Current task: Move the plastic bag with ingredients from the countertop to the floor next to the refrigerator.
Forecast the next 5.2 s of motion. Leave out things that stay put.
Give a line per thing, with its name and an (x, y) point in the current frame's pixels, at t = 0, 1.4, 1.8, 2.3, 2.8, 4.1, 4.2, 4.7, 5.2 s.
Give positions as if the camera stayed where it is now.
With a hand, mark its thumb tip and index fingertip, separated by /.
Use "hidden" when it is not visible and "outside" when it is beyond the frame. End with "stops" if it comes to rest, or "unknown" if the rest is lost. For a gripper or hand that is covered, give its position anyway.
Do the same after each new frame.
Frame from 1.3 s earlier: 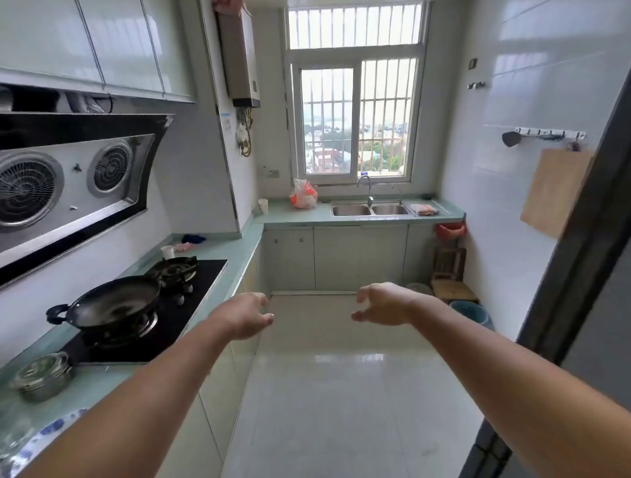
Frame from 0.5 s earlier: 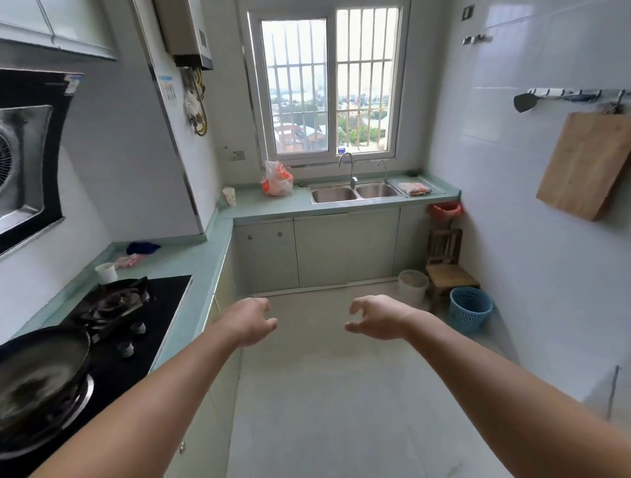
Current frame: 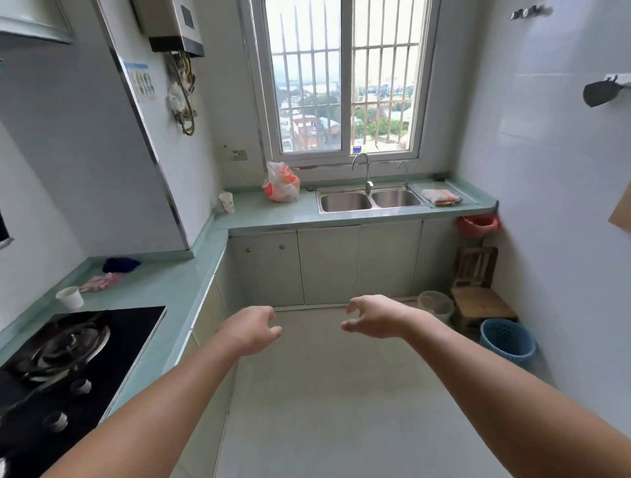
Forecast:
left hand: (279, 327)/(272, 320) (276, 199)/(274, 198) (282, 185)/(280, 185) (277, 179)/(274, 180) (258, 172)/(262, 173) (279, 159)/(271, 162) (281, 157)/(273, 160) (283, 153)/(282, 156) (281, 146)/(277, 146)
right hand: (342, 324)/(349, 316) (302, 195)/(306, 195) (309, 178)/(311, 179) (303, 173)/(305, 175) (281, 166)/(282, 168) (286, 156)/(287, 161) (288, 157)/(291, 162) (298, 159)/(300, 159) (297, 148)/(298, 150)

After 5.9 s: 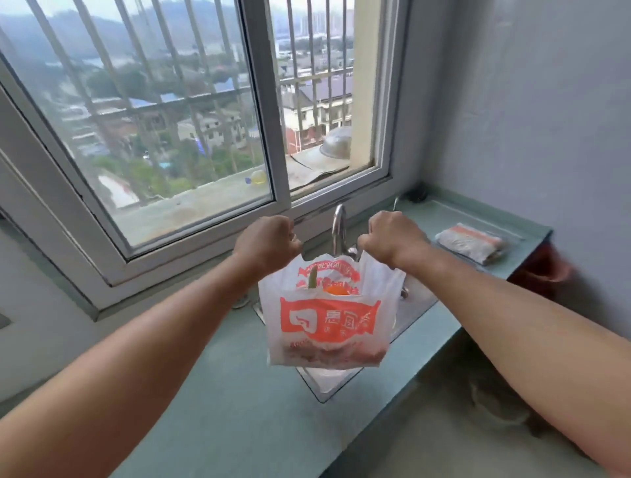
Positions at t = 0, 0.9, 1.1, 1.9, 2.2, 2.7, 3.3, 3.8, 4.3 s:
white plastic bag with red print: (328, 315) outside outside outside outside outside outside outside outside
left hand: (294, 239)/(284, 246) outside outside outside outside outside outside outside outside
right hand: (364, 238)/(376, 242) outside unknown

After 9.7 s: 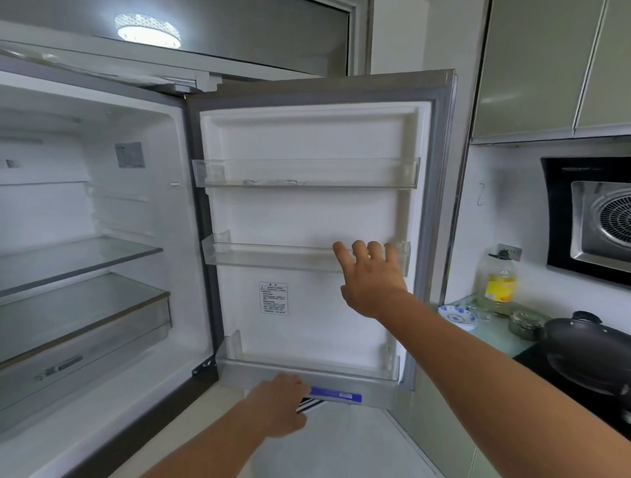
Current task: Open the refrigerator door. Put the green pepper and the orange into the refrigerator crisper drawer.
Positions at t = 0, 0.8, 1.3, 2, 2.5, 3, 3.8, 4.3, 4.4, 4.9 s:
beige upper refrigerator door: (315, 241) (224, 285) stops
left hand: (306, 411)/(306, 391) (156, 433)/(157, 410) outside outside outside outside outside outside outside outside
right hand: (346, 281)/(340, 240) (210, 384)/(213, 368) outside outside outside outside outside outside outside outside

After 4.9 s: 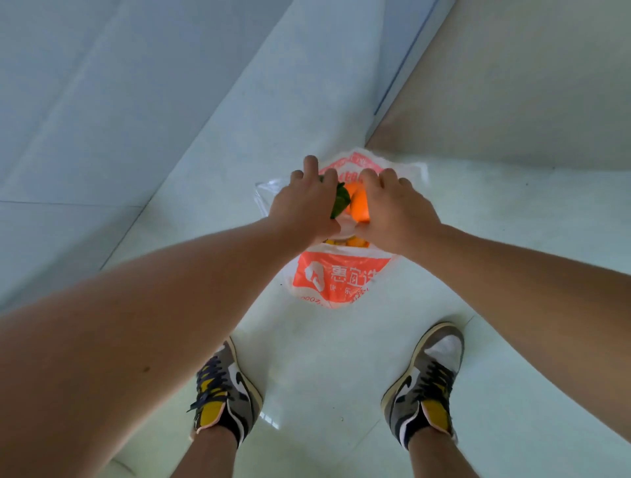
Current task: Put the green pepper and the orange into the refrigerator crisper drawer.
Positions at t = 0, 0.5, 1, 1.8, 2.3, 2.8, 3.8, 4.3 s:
orange: (361, 202) outside hidden hidden hidden hidden hidden hidden
left hand: (334, 225)/(329, 180) (411, 314)/(360, 124) unknown
right hand: (349, 224)/(366, 181) (554, 331)/(566, 174) unknown

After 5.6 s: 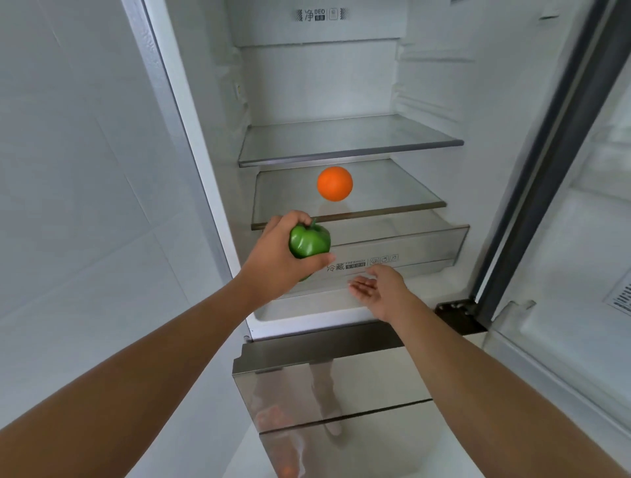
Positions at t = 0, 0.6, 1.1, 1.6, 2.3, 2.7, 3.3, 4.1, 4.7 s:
green bell pepper: (310, 240) (308, 250) (296, 283) (301, 298) stops
orange: (335, 183) (335, 183) (335, 183) (335, 183) (278, 153) (280, 158) (282, 166) (351, 261) (349, 290)
clear crisper drawer: (365, 259) (368, 296) (361, 296) stops
left hand: (333, 258)/(313, 225) (332, 250)/(314, 227) (321, 284)/(313, 268) (314, 259)/(312, 248) (296, 249)/(288, 232) (297, 243)/(290, 226) (299, 240)/(292, 225) (319, 261)/(313, 247) (308, 272)/(302, 254)
right hand: (365, 273)/(360, 273) (387, 320)/(391, 324) (374, 234)/(376, 241) (328, 209)/(333, 191) (277, 185)/(287, 180) unknown

